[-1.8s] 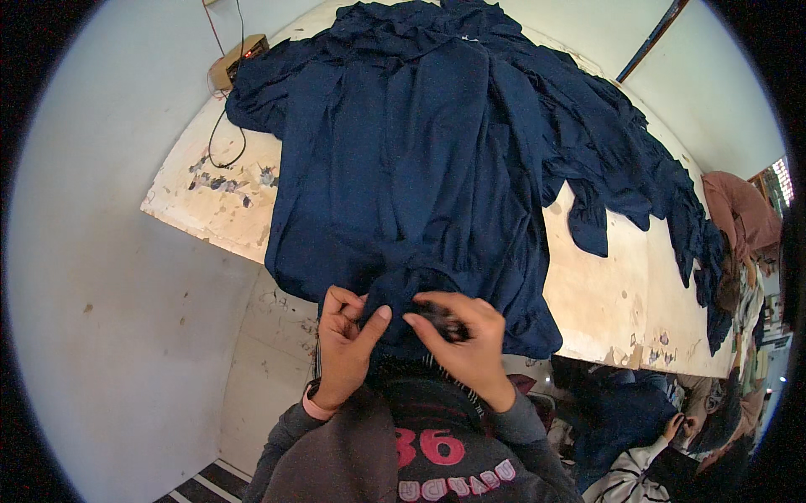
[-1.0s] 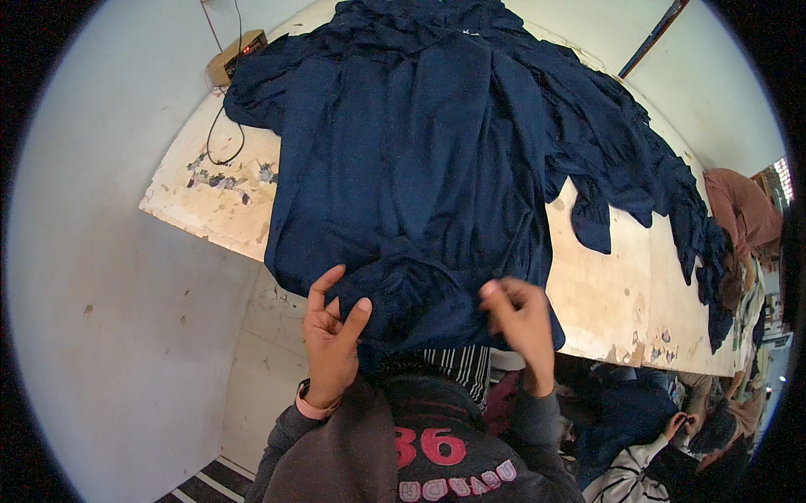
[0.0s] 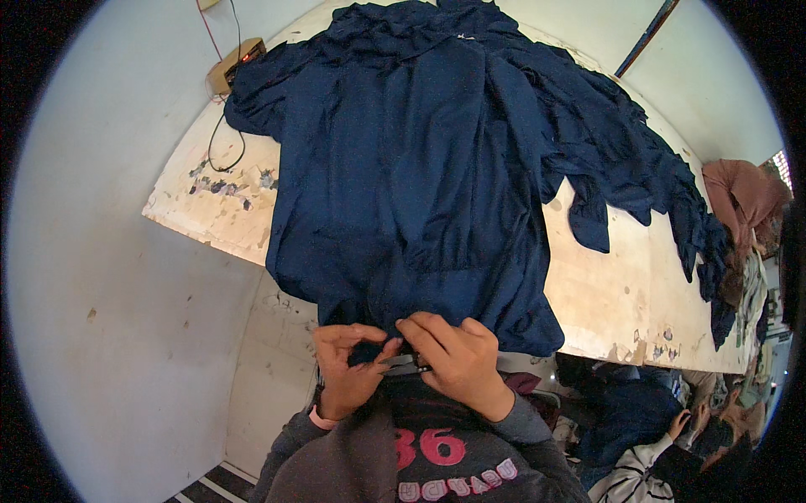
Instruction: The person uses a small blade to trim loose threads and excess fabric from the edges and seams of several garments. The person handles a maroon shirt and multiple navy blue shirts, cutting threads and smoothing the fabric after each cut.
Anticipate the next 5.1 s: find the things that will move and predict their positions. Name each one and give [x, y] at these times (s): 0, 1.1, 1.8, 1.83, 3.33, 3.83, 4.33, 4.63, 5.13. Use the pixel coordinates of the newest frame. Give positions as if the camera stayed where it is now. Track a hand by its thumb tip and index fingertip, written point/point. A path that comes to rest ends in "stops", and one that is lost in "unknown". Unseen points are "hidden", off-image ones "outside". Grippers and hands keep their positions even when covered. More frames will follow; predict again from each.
navy blue shirt with white flower print: [409, 207] [425, 194] [421, 201] [420, 203] [430, 214] [448, 206] [451, 192] [438, 185] [432, 193]
small black thread snips: [413, 362] [510, 162] [531, 161] [523, 159] [605, 240] [604, 282] [506, 285] [435, 263] [542, 206]
left hand: [391, 340]/[357, 322] [289, 202]/[244, 169] [364, 252]/[334, 214] [363, 252]/[333, 214] [295, 220]/[303, 201] [382, 182]/[367, 167] [389, 210]/[376, 197] [393, 242]/[375, 211] [370, 249]/[354, 211]
right hand: [417, 353]/[401, 321] [504, 165]/[506, 151] [529, 162]/[544, 150] [515, 157]/[529, 146] [596, 246]/[596, 219] [587, 269]/[588, 255] [475, 265]/[480, 236] [438, 241]/[435, 224] [545, 190]/[540, 178]

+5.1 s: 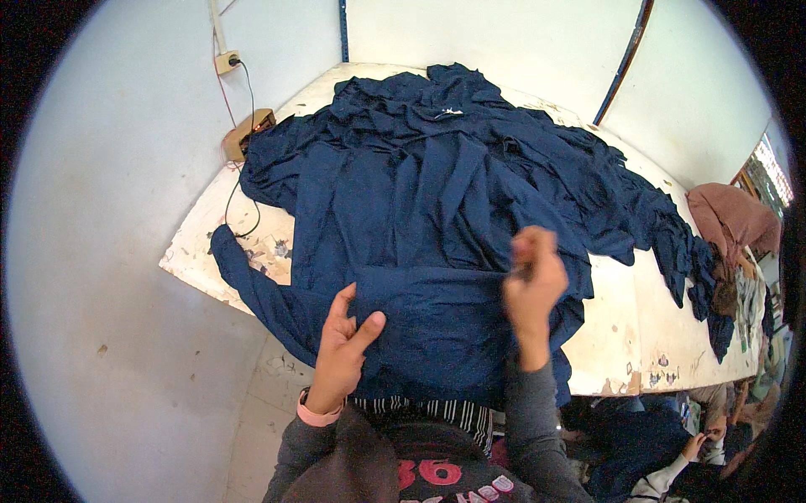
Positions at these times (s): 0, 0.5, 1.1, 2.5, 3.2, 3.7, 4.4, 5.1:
navy blue shirt with white flower print: [428, 264] [425, 264] [418, 266] [423, 269] [427, 274] stops
small black thread snips: [521, 267] [413, 358] [424, 335] [445, 328] [450, 328] [434, 360] [477, 355] [518, 348]
left hand: [378, 312]/[363, 280] [351, 298]/[352, 279] [377, 333]/[351, 291] [380, 344]/[355, 295] [392, 350]/[358, 303] [387, 349]/[367, 310] [375, 352]/[376, 335] [419, 367]/[434, 352]
right hand: [524, 253]/[518, 243] [422, 329]/[418, 335] [408, 341]/[420, 326] [420, 317]/[425, 315] [423, 320]/[423, 319] [424, 352]/[414, 339] [461, 328]/[459, 328] [482, 348]/[486, 342]

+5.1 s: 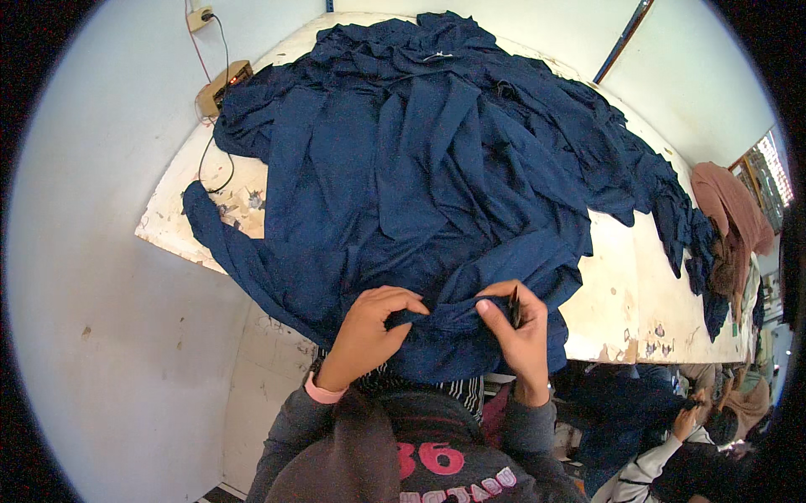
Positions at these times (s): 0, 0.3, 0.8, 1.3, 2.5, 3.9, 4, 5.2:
navy blue shirt with white flower print: [409, 226] [415, 221] [417, 214] [416, 218] [416, 228] [414, 209] [414, 213] [430, 239]
small black thread snips: [515, 307] [492, 305] [488, 291] [480, 292] [481, 306] hidden hidden [397, 416]
left hand: [405, 326]/[421, 309] [412, 344]/[442, 304] [369, 304]/[377, 256] [426, 319]/[409, 278] [413, 308]/[386, 276] [406, 343]/[404, 334] [407, 349]/[407, 342] [367, 398]/[374, 393]
right hand: [474, 305]/[479, 299] [454, 300]/[462, 288] [449, 305]/[456, 287] [448, 293]/[444, 292] [442, 297]/[455, 291] [422, 371]/[413, 368] [423, 372]/[416, 371] [406, 408]/[386, 383]

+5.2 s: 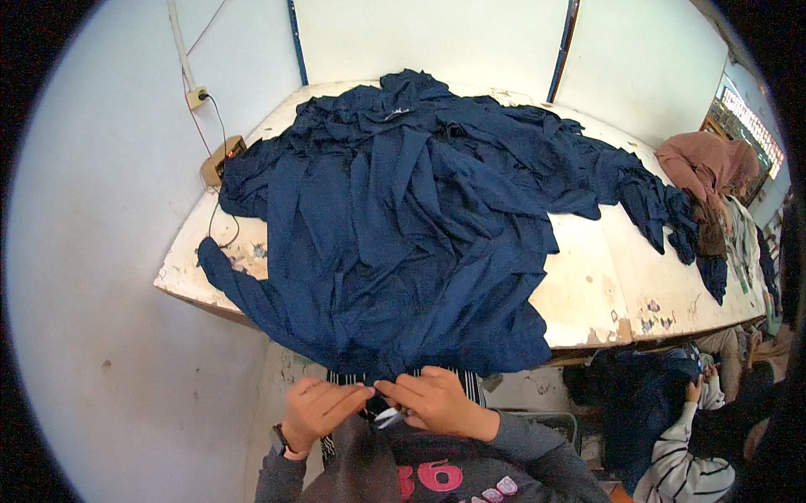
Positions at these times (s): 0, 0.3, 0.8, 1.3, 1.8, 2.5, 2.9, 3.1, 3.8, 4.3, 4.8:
navy blue shirt with white flower print: [397, 258] [394, 264] [411, 258] [382, 257] [382, 248] [367, 205] [349, 224] [351, 226] [332, 264] [377, 303] [371, 294]
small black thread snips: [392, 416] [442, 387] [512, 338] [561, 297] [630, 264] [507, 128] [421, 300] [457, 289] [576, 254] [580, 270] [578, 275]
left hand: [363, 402]/[366, 394] [374, 356]/[374, 336] [348, 287]/[341, 254] [343, 345]/[335, 362] [364, 357]/[367, 348] [252, 257]/[244, 253] [309, 274]/[306, 258] [317, 266]/[319, 258] [125, 239]/[131, 233] [280, 246]/[275, 249] [279, 249]/[273, 252]
right hand: [401, 412]/[376, 382] [432, 358]/[435, 354] [517, 316]/[515, 304] [547, 280]/[551, 279] [610, 246]/[618, 222] [497, 122]/[496, 98] [423, 310]/[420, 288] [436, 302]/[433, 274] [546, 275]/[553, 250] [568, 271]/[571, 258] [564, 273]/[570, 258]

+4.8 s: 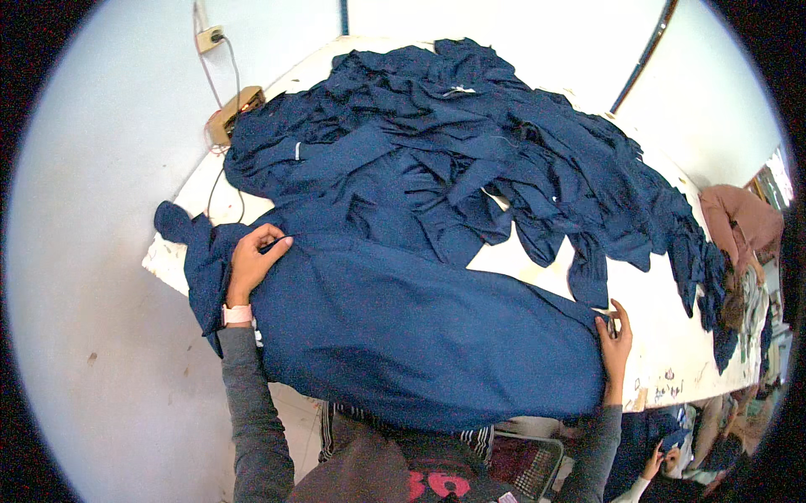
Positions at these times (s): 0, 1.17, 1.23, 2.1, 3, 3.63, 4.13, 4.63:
navy blue shirt with white flower print: [397, 314] [370, 330] [370, 331] [347, 300] [360, 312] [333, 297] [286, 314] [415, 341]
small black thread snips: [613, 326] [512, 354] [513, 352] [530, 363] [485, 357] [417, 365] [358, 334] [685, 323]
left hand: [289, 241]/[282, 243] [440, 374]/[439, 363] [434, 370]/[434, 364] [224, 146]/[210, 141] [240, 164]/[228, 164] [372, 366]/[371, 343] unknown
right hand: [600, 320]/[609, 304] [476, 347]/[482, 341] [478, 351]/[489, 336] [498, 373]/[503, 371] [453, 358]/[465, 333] [382, 369]/[385, 355] [343, 346]/[344, 325] [650, 344]/[656, 324]

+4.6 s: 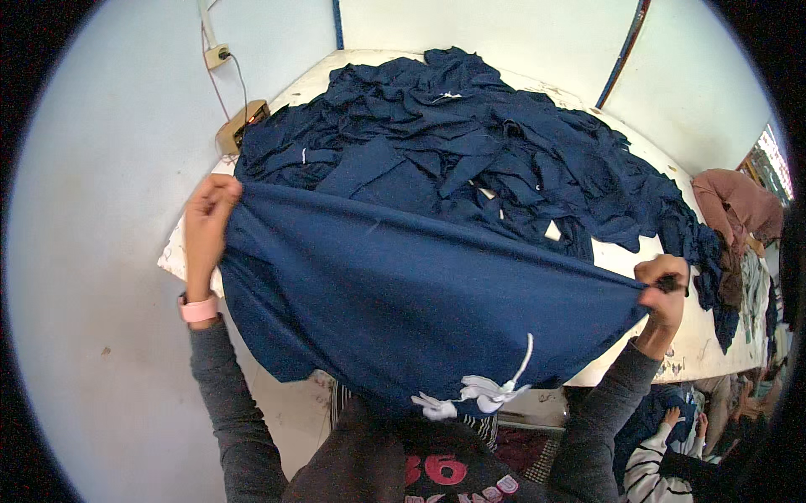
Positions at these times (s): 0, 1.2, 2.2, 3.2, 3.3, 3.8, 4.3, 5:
navy blue shirt with white flower print: [409, 302] [419, 215] [399, 247] [439, 253] [430, 257] [425, 268] [416, 267] [426, 267]
small black thread snips: [669, 284] [601, 184] [483, 331] [663, 287] [633, 295] [417, 336] [403, 345] [464, 352]
left hand: [233, 186]/[234, 186] [271, 29]/[251, 20] [338, 250]/[322, 231] [342, 271]/[340, 262] [343, 283]/[344, 274] [336, 293]/[338, 278] [337, 293]/[337, 278] [353, 305]/[339, 271]
right hand: [635, 306]/[641, 289] [586, 172]/[583, 179] [474, 343]/[481, 315] [656, 294]/[663, 277] [620, 297]/[636, 278] [424, 345]/[422, 327] [416, 350]/[408, 336] [454, 363]/[464, 340]

